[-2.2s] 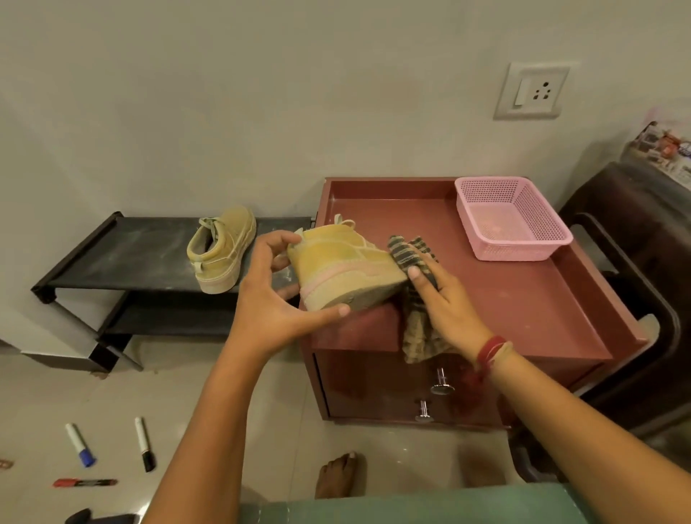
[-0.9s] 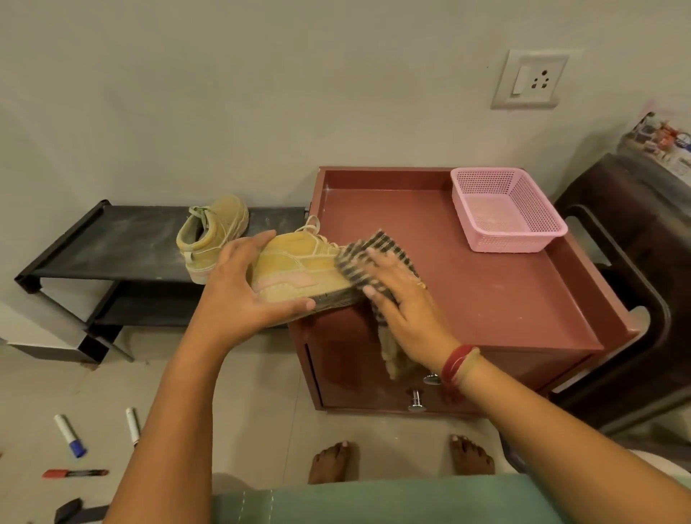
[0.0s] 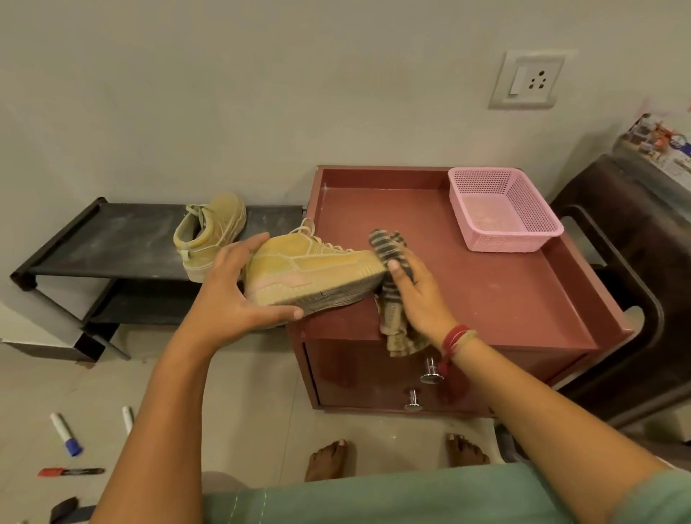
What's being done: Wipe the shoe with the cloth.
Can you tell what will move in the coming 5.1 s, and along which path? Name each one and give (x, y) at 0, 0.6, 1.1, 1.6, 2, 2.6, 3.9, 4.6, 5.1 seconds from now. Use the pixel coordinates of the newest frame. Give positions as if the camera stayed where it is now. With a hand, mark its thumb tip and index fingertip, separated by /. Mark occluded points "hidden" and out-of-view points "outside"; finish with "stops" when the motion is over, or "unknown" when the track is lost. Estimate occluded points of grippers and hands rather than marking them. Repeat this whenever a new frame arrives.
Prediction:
yellow sneaker: (311, 271) (339, 224) (328, 267) (327, 278) (337, 275) (338, 277) (360, 277) (358, 255) (355, 262)
striped checkered cloth: (394, 287) (315, 268) (405, 284) (416, 293) (416, 288) (411, 292) (365, 236) (384, 230) (429, 266)
left hand: (300, 317)/(272, 232) (321, 281)/(295, 195) (312, 305)/(287, 215) (291, 327)/(292, 239) (282, 307)/(298, 241) (331, 334)/(311, 248) (395, 307)/(324, 180) (384, 295)/(309, 180) (348, 275)/(301, 216)
right hand: (387, 258)/(381, 245) (290, 314)/(268, 273) (406, 267)/(394, 257) (397, 277)/(393, 254) (394, 270)/(391, 247) (390, 267)/(392, 252) (356, 245)/(332, 219) (382, 228)/(363, 225) (424, 228)/(416, 239)

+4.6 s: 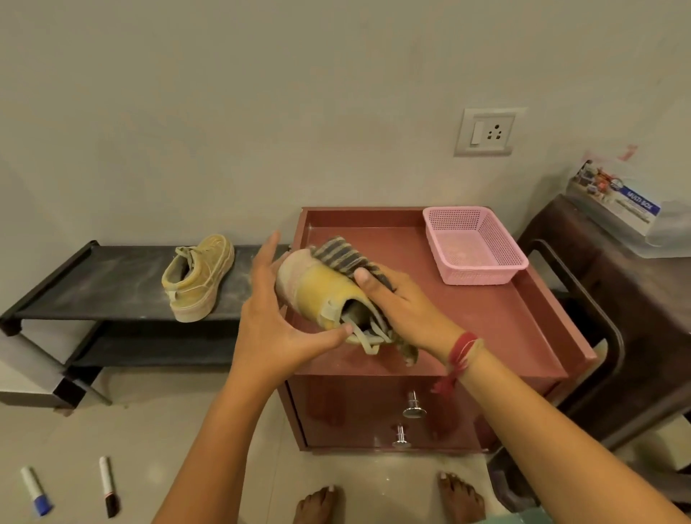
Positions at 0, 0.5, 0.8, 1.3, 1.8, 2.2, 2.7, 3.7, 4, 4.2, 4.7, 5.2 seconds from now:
yellow sneaker: (329, 296) (332, 301) (317, 307) (304, 313) (310, 312) (316, 313) (320, 312) (318, 312) (317, 308) (321, 311) (259, 247) (260, 273)
striped checkered cloth: (354, 272) (404, 301) (394, 321) (364, 316) (377, 314) (392, 321) (402, 339) (400, 337) (432, 315) (432, 328) (412, 329) (397, 326)
left hand: (355, 332)/(284, 230) (322, 315)/(280, 260) (295, 297)/(259, 275) (284, 362)/(251, 264) (279, 345)/(284, 274) (271, 344)/(282, 283) (270, 342)/(285, 282) (285, 351)/(285, 278) (285, 363)/(286, 276) (289, 369)/(289, 286) (268, 312)/(225, 243) (255, 326)/(248, 273)
right hand: (352, 270)/(335, 268) (396, 267)/(393, 276) (378, 301)/(382, 291) (338, 312)/(343, 279) (344, 323)/(341, 288) (363, 328)/(359, 308) (376, 317)/(376, 299) (377, 296)/(378, 295) (437, 282)/(419, 291) (447, 287)/(427, 295) (366, 334)/(365, 306) (346, 329)/(349, 301)

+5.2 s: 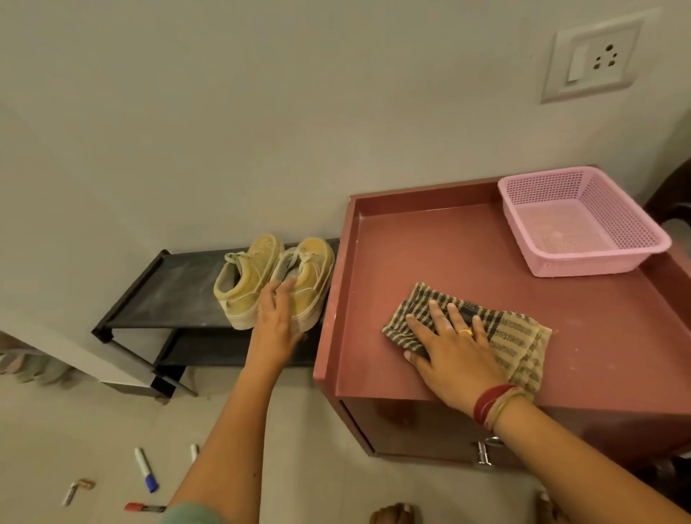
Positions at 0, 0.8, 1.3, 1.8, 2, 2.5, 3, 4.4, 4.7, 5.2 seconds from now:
yellow sneaker: (247, 280) (247, 280) (247, 280) (245, 277) (218, 255) (411, 292) (404, 302) (399, 323) (403, 322) (397, 324)
striped checkered cloth: (471, 337) (464, 337) (461, 335) (459, 330) (464, 331) (564, 343) (482, 291) (414, 306) (401, 312) (406, 309)
left hand: (307, 333)/(294, 279) (312, 321)/(294, 269) (263, 348)/(232, 289) (252, 322)/(231, 276) (222, 317)/(187, 254) (409, 372)/(377, 265) (396, 374)/(359, 266) (401, 367)/(368, 269) (403, 363)/(356, 262) (396, 371)/(360, 274)
right hand: (406, 343)/(408, 306) (406, 343)/(404, 305) (401, 345)/(400, 307) (404, 336)/(393, 311) (418, 336)/(398, 311) (535, 313)/(526, 303) (479, 275)/(465, 247) (401, 314)/(376, 285) (389, 334)/(361, 318) (394, 318)/(367, 290)

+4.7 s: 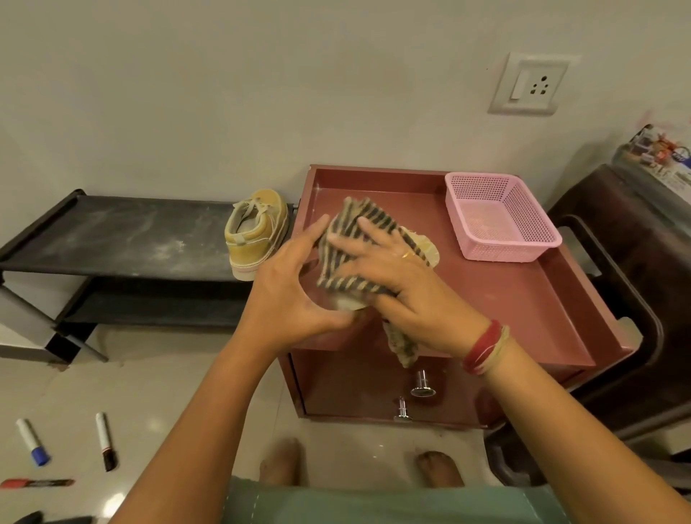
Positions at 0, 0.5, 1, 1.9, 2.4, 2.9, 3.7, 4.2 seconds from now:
yellow sneaker: (365, 276) (359, 276) (354, 271) (352, 265) (353, 265) (354, 266) (362, 269) (365, 273)
striped checkered cloth: (369, 261) (374, 259) (393, 276) (377, 281) (386, 281) (398, 281) (406, 284) (395, 290)
left hand: (364, 307)/(330, 215) (358, 314)/(332, 226) (327, 329)/(325, 235) (343, 318)/(321, 235) (337, 319)/(317, 233) (340, 318)/(319, 233) (343, 322)/(339, 240) (341, 330)/(350, 252)
right hand: (356, 279)/(331, 266) (363, 266)/(340, 239) (383, 240)/(372, 226) (370, 293)/(341, 263) (374, 298)/(343, 267) (401, 285)/(372, 255) (387, 254)/(379, 230) (382, 265)/(370, 236)

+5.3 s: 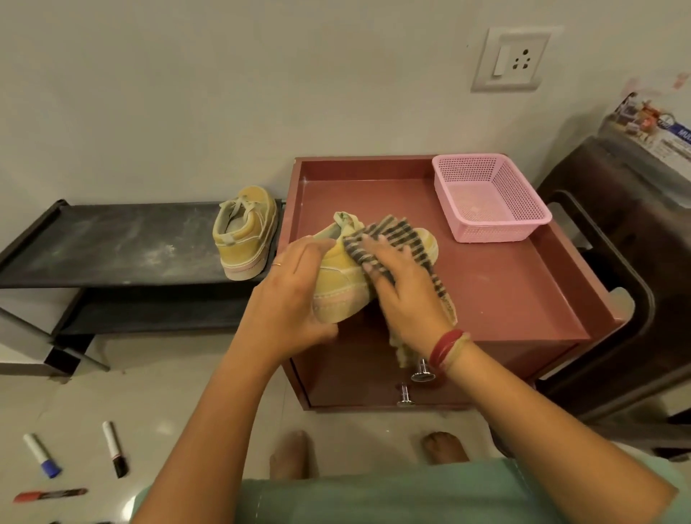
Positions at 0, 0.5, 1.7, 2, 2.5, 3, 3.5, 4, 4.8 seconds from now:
yellow sneaker: (354, 268) (350, 261) (354, 255) (354, 255) (351, 255) (343, 257) (344, 254) (351, 260) (352, 269)
striped checkered cloth: (402, 276) (394, 278) (429, 278) (437, 295) (420, 276) (426, 279) (429, 294) (434, 295) (432, 300)
left hand: (336, 329)/(334, 245) (319, 318)/(316, 236) (328, 311)/(327, 233) (314, 308)/(322, 226) (330, 299)/(322, 222) (327, 301)/(321, 220) (320, 300)/(314, 220) (334, 300)/(319, 224) (325, 302)/(321, 289)
right hand: (366, 264)/(352, 236) (391, 268)/(369, 239) (401, 255)/(393, 229) (434, 243)/(423, 233) (406, 269)/(392, 241) (404, 274)/(391, 246) (408, 268)/(403, 239) (431, 244)/(420, 237) (397, 267)/(388, 248)

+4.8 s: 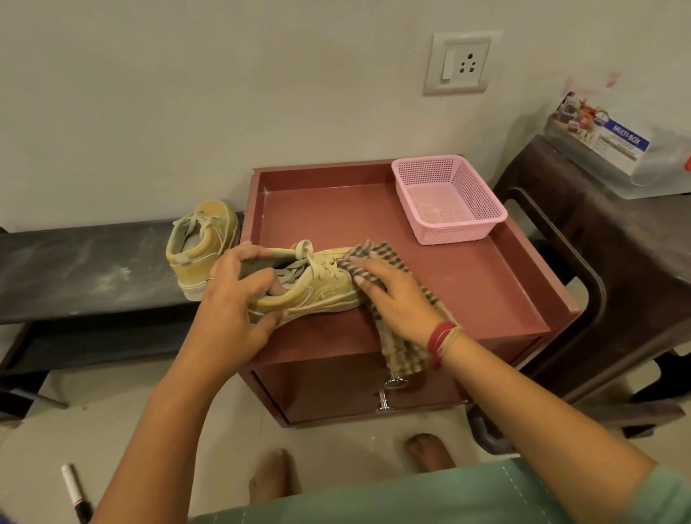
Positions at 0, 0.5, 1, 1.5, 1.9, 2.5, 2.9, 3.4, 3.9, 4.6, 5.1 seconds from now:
yellow sneaker: (309, 281) (307, 284) (301, 297) (299, 300) (277, 280) (285, 281) (293, 280) (292, 278) (292, 276) (302, 277) (293, 278)
striped checkered cloth: (395, 305) (374, 299) (388, 303) (382, 303) (360, 306) (383, 302) (379, 305) (380, 303) (382, 299) (382, 300) (365, 283)
left hand: (284, 317)/(277, 305) (293, 324)/(282, 310) (257, 278)/(250, 281) (265, 277)/(259, 301) (252, 289)/(244, 252) (252, 303)/(250, 263) (259, 313)/(253, 265) (259, 304)/(255, 262) (260, 308)/(255, 259) (269, 320)/(257, 262) (267, 318)/(257, 261)
right hand: (357, 274)/(348, 255) (346, 276)/(336, 259) (366, 267)/(359, 256) (351, 270)/(344, 277) (340, 284)/(331, 264) (355, 281)/(338, 256) (361, 276)/(348, 252) (357, 279)/(343, 253) (356, 268)/(349, 241) (381, 253)/(377, 237) (327, 284)/(314, 256)

